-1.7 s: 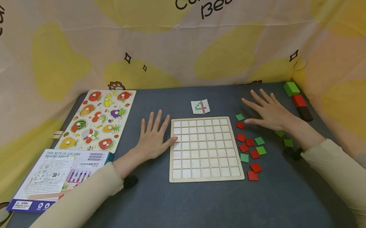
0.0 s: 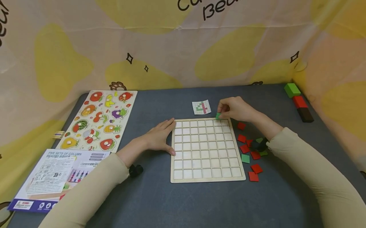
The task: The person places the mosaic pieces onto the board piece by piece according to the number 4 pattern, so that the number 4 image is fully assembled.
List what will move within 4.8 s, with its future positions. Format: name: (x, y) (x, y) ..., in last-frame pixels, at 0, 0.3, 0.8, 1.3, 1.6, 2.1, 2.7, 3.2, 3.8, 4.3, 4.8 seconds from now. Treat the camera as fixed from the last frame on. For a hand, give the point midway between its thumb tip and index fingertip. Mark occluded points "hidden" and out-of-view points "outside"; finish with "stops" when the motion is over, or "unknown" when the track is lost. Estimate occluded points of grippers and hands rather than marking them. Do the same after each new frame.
green square tile: (218, 116) (209, 123) stops
green square tile: hidden (263, 122) (263, 122) (263, 122) (263, 122) (258, 118) (212, 126) (202, 130) stops
right hand: (218, 116) (207, 122) (215, 120) (259, 120) (261, 124) (256, 119) (210, 125) (200, 129) (218, 124) (259, 136) (279, 134)

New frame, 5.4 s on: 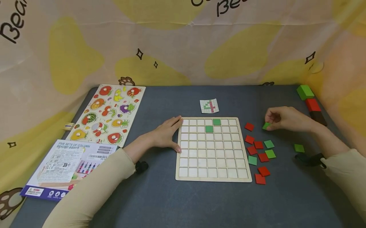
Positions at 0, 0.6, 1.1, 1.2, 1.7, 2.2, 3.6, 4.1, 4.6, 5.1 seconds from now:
lime green square tile: (266, 126) (204, 134) (201, 136) stops
lime green square tile: (299, 148) (299, 148) (299, 148) (299, 148) (299, 148) (299, 148) (215, 143) (194, 144) stops
right hand: (265, 128) (202, 133) (199, 137) (200, 136) (246, 129) (293, 146) (212, 141) (192, 143) (191, 144) (218, 134)

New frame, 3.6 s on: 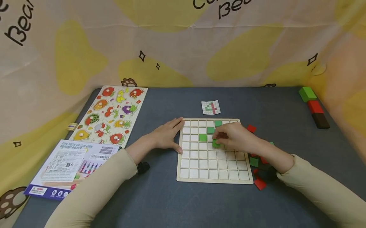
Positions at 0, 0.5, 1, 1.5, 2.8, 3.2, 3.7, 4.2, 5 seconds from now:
lime green square tile: (216, 144) (195, 145) stops
green square tile: (270, 146) (270, 146) (270, 146) hidden (272, 144) (251, 130) (205, 143) (194, 153) (195, 154)
right hand: (213, 143) (193, 144) (192, 145) (219, 135) (272, 143) (249, 131) (203, 142) (193, 152) (221, 145)

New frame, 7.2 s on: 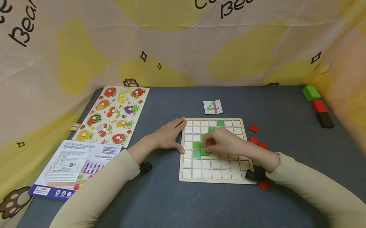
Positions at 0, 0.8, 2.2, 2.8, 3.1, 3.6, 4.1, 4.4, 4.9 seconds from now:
green square tile: (256, 163) hidden (257, 163) (246, 155) (226, 149) (214, 154) stops
right hand: (203, 150) (204, 153) (255, 164) (247, 157) (225, 152) (215, 154) (217, 149) (234, 127) (252, 126)

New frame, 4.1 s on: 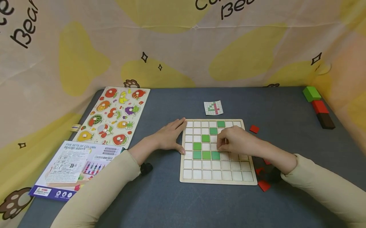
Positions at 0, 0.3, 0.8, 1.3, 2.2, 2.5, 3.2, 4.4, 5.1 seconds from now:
red square tile: (254, 129) (254, 129) (254, 129) (255, 129) (226, 127) (222, 131) stops
red square tile: (255, 142) (255, 142) (255, 142) (255, 142) (255, 142) (255, 142) (255, 142) (254, 140) (235, 132)
right hand: (218, 150) (234, 128) (253, 127) (254, 130) (225, 127) (222, 130) (228, 129) (254, 141) (232, 132)

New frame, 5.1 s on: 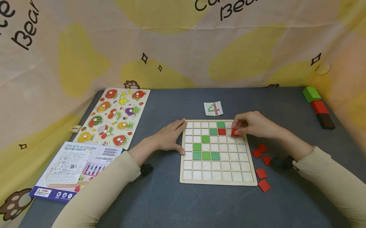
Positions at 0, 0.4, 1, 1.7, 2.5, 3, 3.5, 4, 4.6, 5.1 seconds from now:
red square tile: (234, 132) (224, 138) stops
red square tile: (263, 148) (263, 148) (263, 148) (263, 148) (259, 140) (230, 143) (224, 147) stops
right hand: (232, 133) (222, 138) (220, 139) (247, 140) (256, 141) (228, 143) (222, 147) (234, 145) (254, 153) (254, 155)

